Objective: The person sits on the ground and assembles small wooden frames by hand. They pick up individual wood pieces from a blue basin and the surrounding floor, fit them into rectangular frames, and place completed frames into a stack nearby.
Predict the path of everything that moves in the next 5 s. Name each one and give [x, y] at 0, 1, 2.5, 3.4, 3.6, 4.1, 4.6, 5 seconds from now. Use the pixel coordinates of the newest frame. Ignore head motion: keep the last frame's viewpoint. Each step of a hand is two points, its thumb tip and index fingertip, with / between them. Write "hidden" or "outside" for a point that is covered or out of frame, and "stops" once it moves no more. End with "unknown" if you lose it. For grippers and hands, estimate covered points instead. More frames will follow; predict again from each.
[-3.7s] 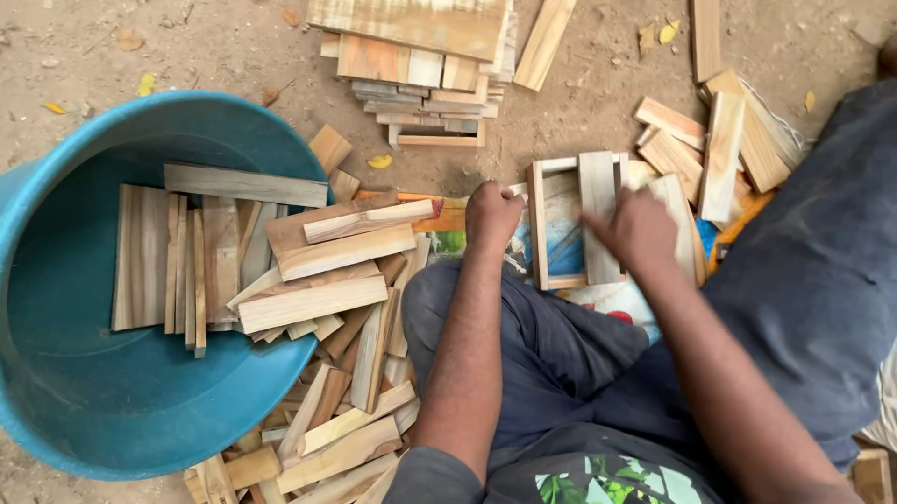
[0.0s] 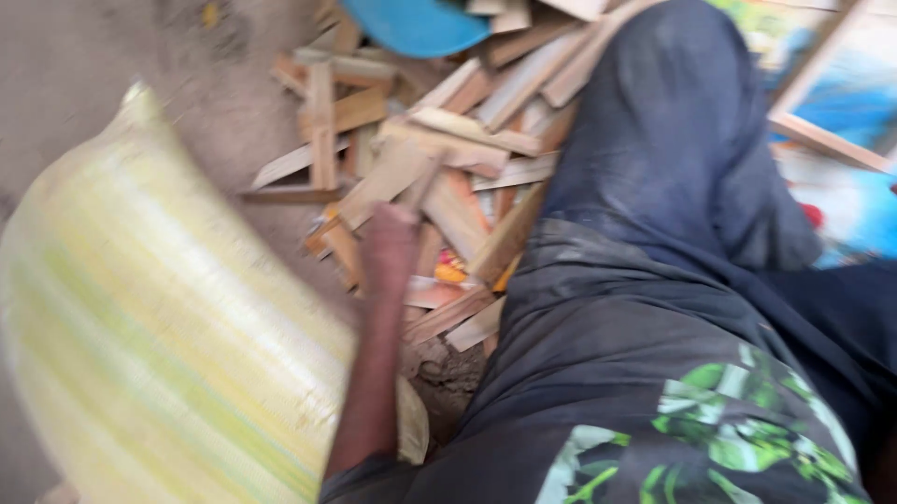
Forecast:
dark brown striped plank: [418, 189] [840, 44] [831, 56] [824, 62] [828, 59] [833, 53] [833, 52] [837, 46]
left hand: [409, 225]/[404, 217] outside/[811, 16] [830, 43]/[802, 45] [825, 44]/[792, 47] [822, 44]/[794, 42] [819, 47]/[788, 52] [810, 58]/[779, 53] [815, 52]/[784, 43]

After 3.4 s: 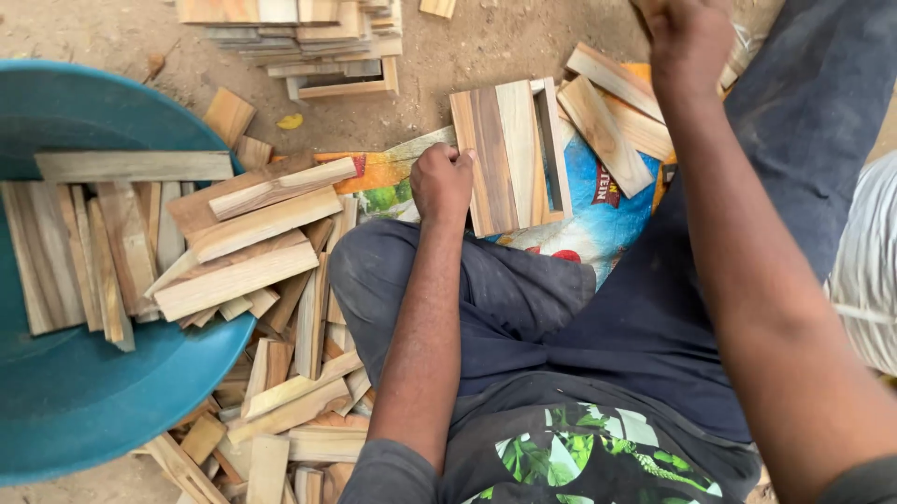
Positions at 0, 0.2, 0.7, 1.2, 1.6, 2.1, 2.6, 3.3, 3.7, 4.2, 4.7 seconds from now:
dark brown striped plank: [482, 161] [483, 157] [483, 150] stops
narrow orange and cream plank: [645, 17] [602, 102] [553, 135] [552, 133] [541, 124] [551, 128] stops
right hand: [661, 16]/[661, 6] [615, 96]/[619, 85] [559, 136]/[565, 125] [554, 151]/[569, 152] [545, 157]/[569, 146] [547, 153]/[569, 143] [559, 148]/[570, 148] [555, 140]/[566, 147] [545, 151]/[568, 145] [546, 149]/[567, 142] [551, 146]/[569, 147]

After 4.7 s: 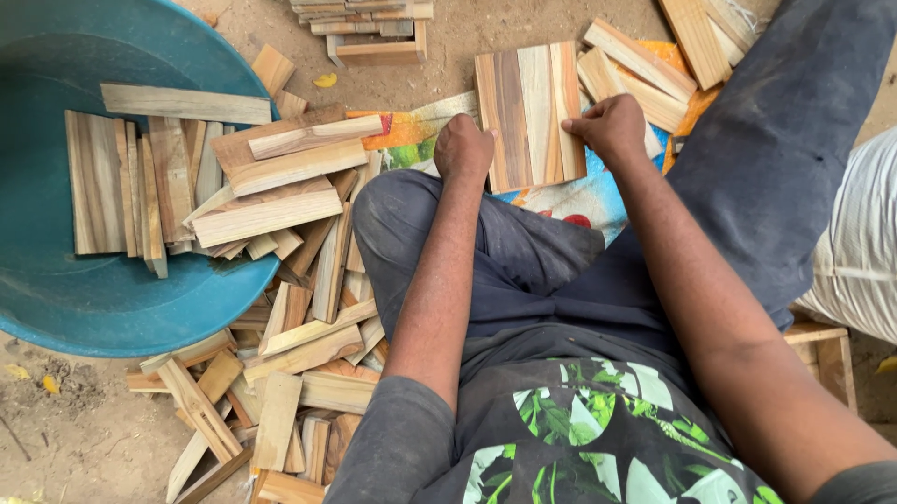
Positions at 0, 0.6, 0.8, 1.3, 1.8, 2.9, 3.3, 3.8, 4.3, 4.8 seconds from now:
dark brown striped plank: [503, 122] [500, 120] [502, 120] [486, 99] [347, 72] outside stops
pale grey and tan plank: [540, 116] [540, 116] [540, 116] [540, 116] [540, 116] [540, 116] [540, 116] [540, 116] [538, 108] outside
narrow orange and cream plank: [568, 111] [567, 111] [568, 110] [633, 76] [613, 141] [535, 32] outside outside outside outside
left hand: [495, 132]/[475, 136] [493, 129]/[471, 132] [493, 129]/[473, 133] [469, 108]/[477, 106] [329, 109]/[389, 94] outside [420, 153]/[403, 134] [429, 149]/[414, 138] stops
right hand: [567, 127]/[583, 129] [562, 122]/[579, 125] [561, 121]/[575, 124] [618, 93]/[602, 97] [624, 131]/[590, 154] [554, 57]/[533, 48] outside outside [535, 100]/[564, 97] outside/[512, 3]

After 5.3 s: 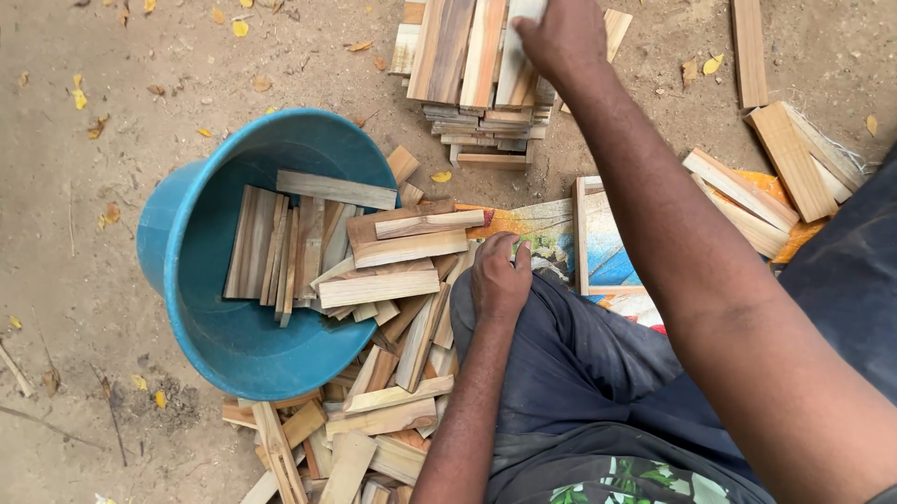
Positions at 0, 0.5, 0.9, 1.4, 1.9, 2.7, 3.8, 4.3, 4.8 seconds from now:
narrow orange and cream plank: [484, 48] [484, 48] [484, 48] [472, 39] [476, 38] [459, 36] [465, 48] hidden hidden
left hand: [525, 244]/[515, 237] [526, 243]/[516, 235] [495, 209]/[474, 197] [455, 104]/[432, 109] [456, 108]/[447, 79] [440, 98]/[435, 92] [443, 123]/[444, 114] [634, 315]/[634, 301] [314, 451]/[295, 438]
right hand: [515, 24]/[545, 4] [561, 99]/[571, 95] [672, 332]/[678, 310] [670, 339]/[670, 317] [668, 339]/[668, 317] [664, 336]/[666, 316] [662, 331]/[666, 316] [696, 218]/[714, 209] unknown

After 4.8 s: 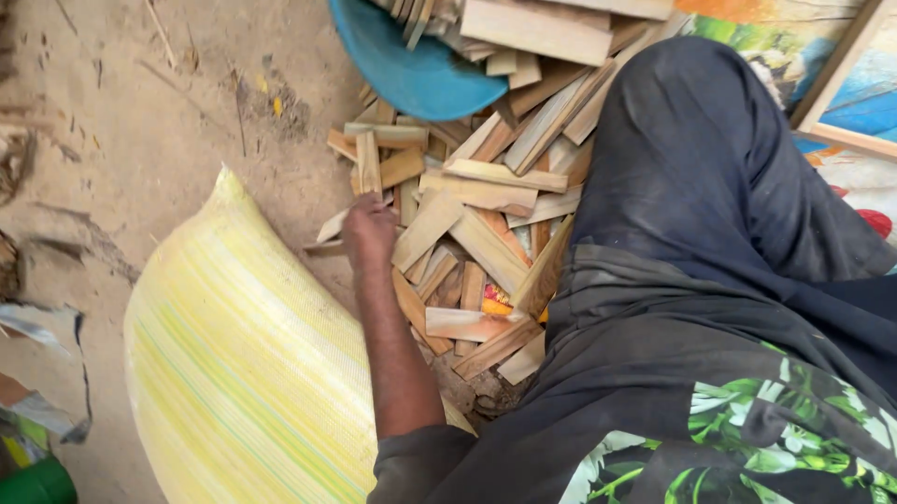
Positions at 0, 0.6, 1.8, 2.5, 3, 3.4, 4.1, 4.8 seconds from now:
wide pale yellow plank: [491, 249] [491, 249] outside [803, 83] [819, 90] stops
left hand: [398, 209]/[384, 190] [480, 230]/[457, 238] outside [847, 50]/[823, 49] [861, 55]/[831, 53] [862, 54]/[828, 57] [861, 56]/[821, 62] [858, 60]/[825, 63]

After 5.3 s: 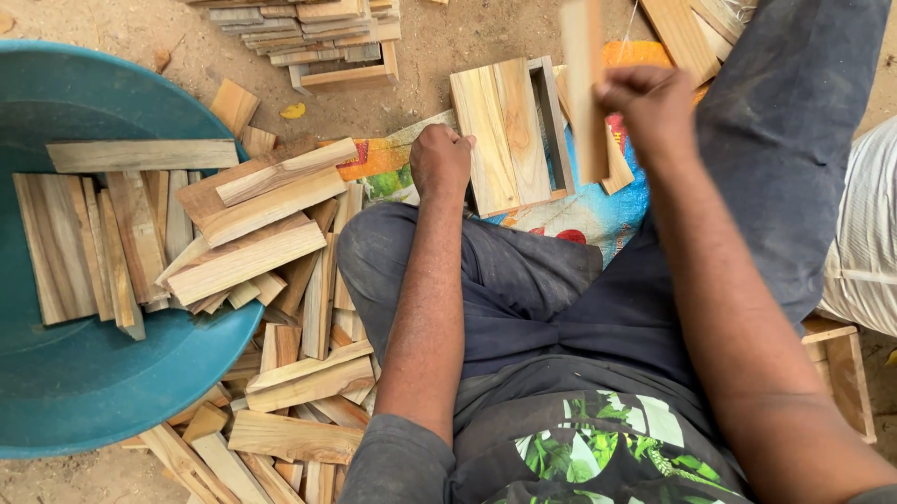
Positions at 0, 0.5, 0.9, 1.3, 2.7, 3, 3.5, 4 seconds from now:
beige plank with grey back: [523, 132] [523, 132] [523, 132] [523, 132] [523, 132] [509, 109] [592, 91] [614, 99]
wide pale yellow plank: [485, 141] [483, 141] [484, 137] [481, 134] [437, 87] [426, 84] [436, 73] [347, 78]
white and reddish narrow plank: [584, 88] [551, 121] [550, 122] [549, 123] [599, 91] [637, 16] stops
left hand: [473, 139]/[460, 148] [473, 137]/[459, 146] [473, 146]/[461, 152] [471, 143]/[454, 147] [429, 107]/[468, 110] [423, 104]/[456, 110] [421, 96]/[439, 96] [356, 130]/[351, 113]
right hand: [603, 82]/[609, 72] [554, 119]/[562, 114] [557, 128]/[568, 123] [548, 133]/[563, 126] [563, 86]/[589, 95] [500, 149]/[534, 101] [635, 80]/[566, 79] [653, 90]/[576, 87]

